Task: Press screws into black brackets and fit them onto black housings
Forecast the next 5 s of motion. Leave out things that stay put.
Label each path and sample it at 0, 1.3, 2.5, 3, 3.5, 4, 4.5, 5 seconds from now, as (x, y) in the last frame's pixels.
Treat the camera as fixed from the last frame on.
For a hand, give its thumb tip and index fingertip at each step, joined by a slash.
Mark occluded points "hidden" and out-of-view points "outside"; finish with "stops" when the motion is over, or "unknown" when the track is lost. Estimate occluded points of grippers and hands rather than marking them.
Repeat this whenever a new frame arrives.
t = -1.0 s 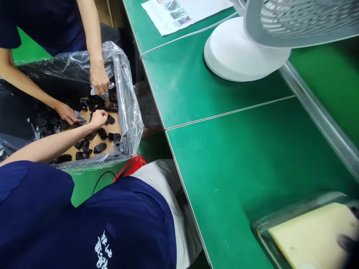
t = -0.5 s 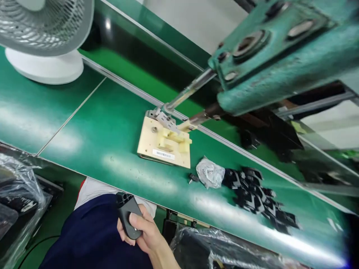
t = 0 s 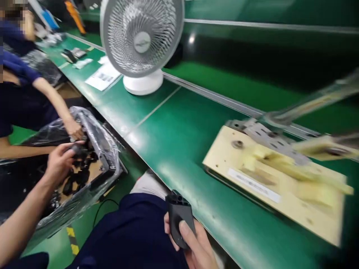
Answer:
black angled bracket: (181, 218) (233, 223) hidden hidden (254, 245) outside (247, 246) (215, 216)
black angled bracket: (79, 150) (170, 126) stops
black rectangular housing: hidden (224, 66) (180, 54) (192, 60) (234, 94) (287, 248) (264, 231) (249, 214)
left hand: (85, 141)/(88, 140) (178, 166)/(184, 158) (176, 64)/(168, 55) (193, 61)/(189, 64) (205, 102)/(199, 110) (221, 222)/(201, 199) (209, 187)/(192, 190) (207, 179)/(199, 194)
right hand: (175, 213)/(161, 213) (260, 225)/(211, 224) unknown

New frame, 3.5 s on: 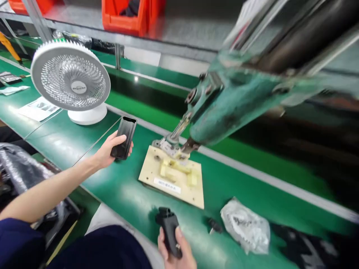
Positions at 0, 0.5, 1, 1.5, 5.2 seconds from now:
black angled bracket: (170, 230) (178, 254) (164, 233) (148, 219) (228, 217)
black rectangular housing: (124, 137) (154, 219) (151, 214) (140, 206) (239, 200)
left hand: (127, 135)/(129, 138) (145, 222)/(139, 208) (141, 196)/(134, 203) (137, 189)/(137, 205) (154, 247)/(171, 261)
right hand: (174, 228)/(162, 238) (185, 247)/(169, 253) (161, 232)/(157, 241) (142, 225)/(148, 230) (222, 211)/(229, 212)

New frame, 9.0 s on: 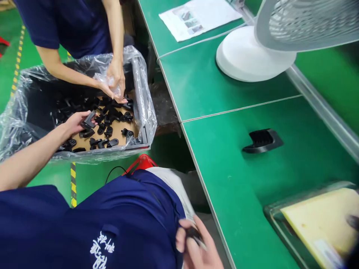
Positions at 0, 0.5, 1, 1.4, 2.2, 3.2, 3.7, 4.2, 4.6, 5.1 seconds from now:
black angled bracket: (88, 122) (176, 231) (193, 251) (189, 242) outside outside stops
black knob screw: hidden (181, 233) outside (193, 250) outside outside stops
left hand: (96, 111)/(102, 113) (198, 228)/(196, 230) (222, 261)/(202, 257) (208, 250)/(204, 249) (270, 266)/outside outside outside outside outside outside

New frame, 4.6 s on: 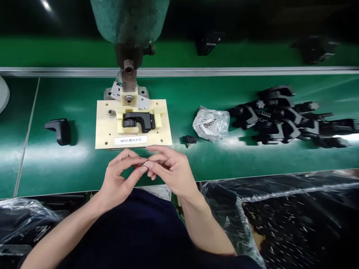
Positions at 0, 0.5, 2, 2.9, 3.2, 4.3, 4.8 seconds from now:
small metal screw: (144, 164) (132, 163) (123, 107) (125, 107) (126, 108) hidden hidden
left hand: (146, 167)/(150, 161) (132, 157)/(131, 158) (121, 108)/(119, 94) (124, 104)/(123, 99) (124, 104)/(122, 101) (120, 112)/(118, 91) (109, 122)/(108, 103)
right hand: (144, 162)/(145, 150) (133, 163)/(131, 167) (127, 110)/(124, 114) (131, 105)/(130, 109) (129, 105)/(129, 110) unknown

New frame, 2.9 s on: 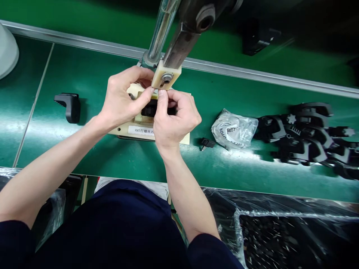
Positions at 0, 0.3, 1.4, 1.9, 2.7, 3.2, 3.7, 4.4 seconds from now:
black angled bracket: (157, 109) (157, 109) (157, 109) (157, 109) (157, 109) (159, 106) (157, 123) (152, 156)
left hand: (156, 87)/(156, 82) (156, 88)/(152, 84) (146, 97)/(149, 72) (132, 107)/(135, 83) (112, 157)/(117, 149) (110, 149)/(128, 146) (131, 156)/(138, 151) (140, 167)/(139, 137)

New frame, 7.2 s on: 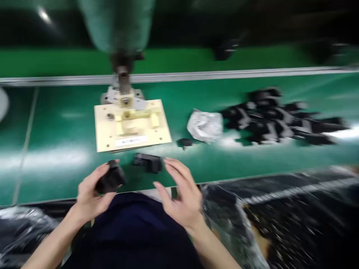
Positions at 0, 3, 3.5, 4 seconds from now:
black angled bracket: (148, 162) (246, 122) (253, 123) (253, 123)
right hand: (153, 182)/(158, 165) (241, 123)/(240, 124) (249, 134)/(247, 133) (178, 145)/(180, 141)

